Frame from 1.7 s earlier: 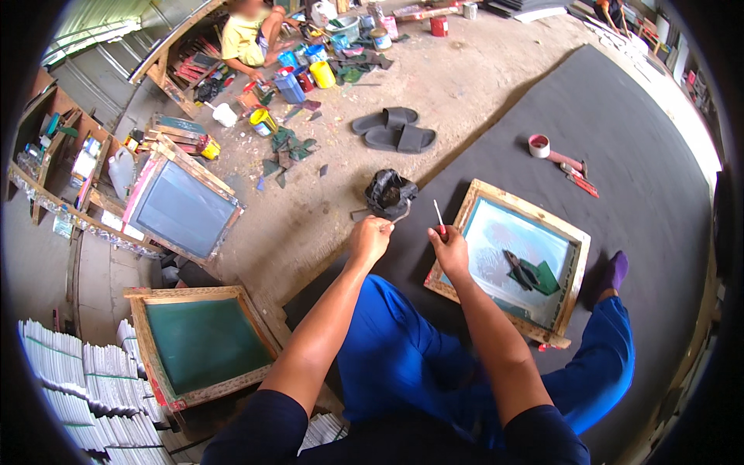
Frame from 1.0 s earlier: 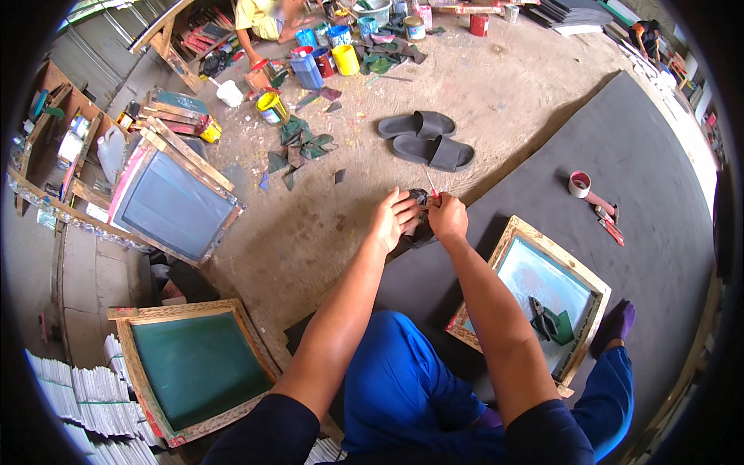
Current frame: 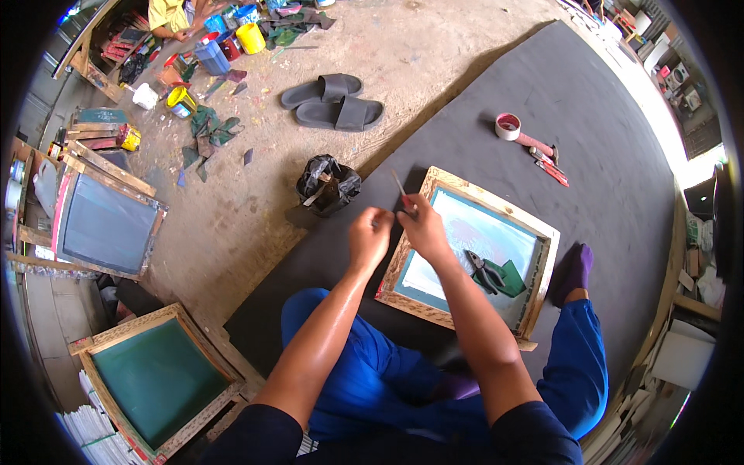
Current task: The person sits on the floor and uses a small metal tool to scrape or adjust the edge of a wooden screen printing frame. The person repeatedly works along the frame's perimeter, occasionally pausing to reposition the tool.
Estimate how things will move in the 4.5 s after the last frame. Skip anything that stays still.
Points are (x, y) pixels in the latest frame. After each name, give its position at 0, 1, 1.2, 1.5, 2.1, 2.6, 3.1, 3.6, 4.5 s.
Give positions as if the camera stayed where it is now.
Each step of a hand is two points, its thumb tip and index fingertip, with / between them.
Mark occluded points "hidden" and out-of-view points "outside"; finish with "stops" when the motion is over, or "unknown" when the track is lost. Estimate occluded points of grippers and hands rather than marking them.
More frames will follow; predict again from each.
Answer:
red-handled screwdriver: (403, 195) (430, 239) (427, 238) (431, 241) (430, 239) (430, 241) (438, 234) stops
left hand: (388, 214)/(385, 214) (410, 256)/(395, 250) (407, 258)/(396, 253) (406, 257)/(398, 253) (408, 255)/(397, 250) (407, 257)/(399, 253) (409, 253)/(398, 246) stops
right hand: (403, 215)/(408, 201) (438, 253)/(434, 242) (435, 256)/(433, 246) (439, 256)/(436, 247) (438, 252)/(434, 240) (438, 254)/(433, 243) (446, 245)/(442, 236) (442, 244)/(438, 234) (440, 245)/(437, 235)

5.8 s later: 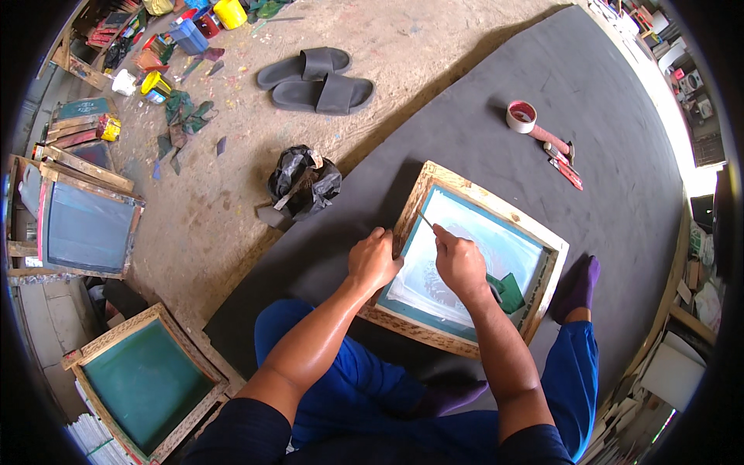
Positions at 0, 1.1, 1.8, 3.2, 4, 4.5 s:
red-handled screwdriver: (431, 227) (438, 216) (439, 216) (437, 217) (442, 195) (442, 197)
right hand: (440, 242)/(436, 228) (446, 231)/(444, 219) (446, 232)/(443, 219) (446, 226)/(442, 220) (449, 203)/(444, 196) (447, 204)/(441, 196)

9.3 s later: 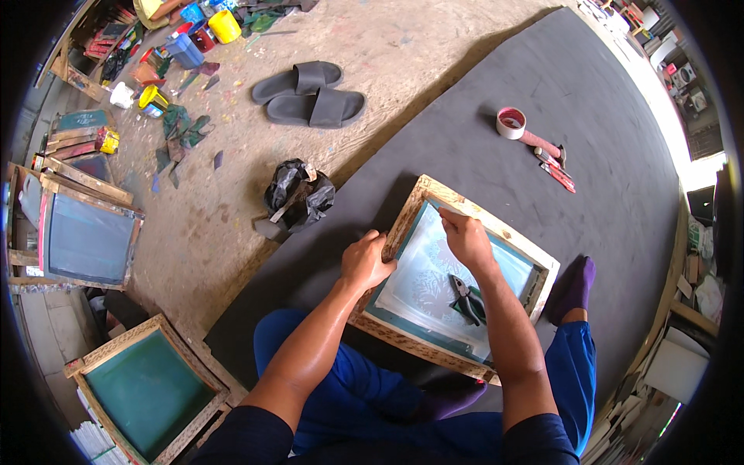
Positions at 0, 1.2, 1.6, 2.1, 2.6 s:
red-handled screwdriver: (438, 210) (447, 227) (439, 216) stops
wooden screen printing frame with pale blue mesh: (452, 280) (444, 297) stops

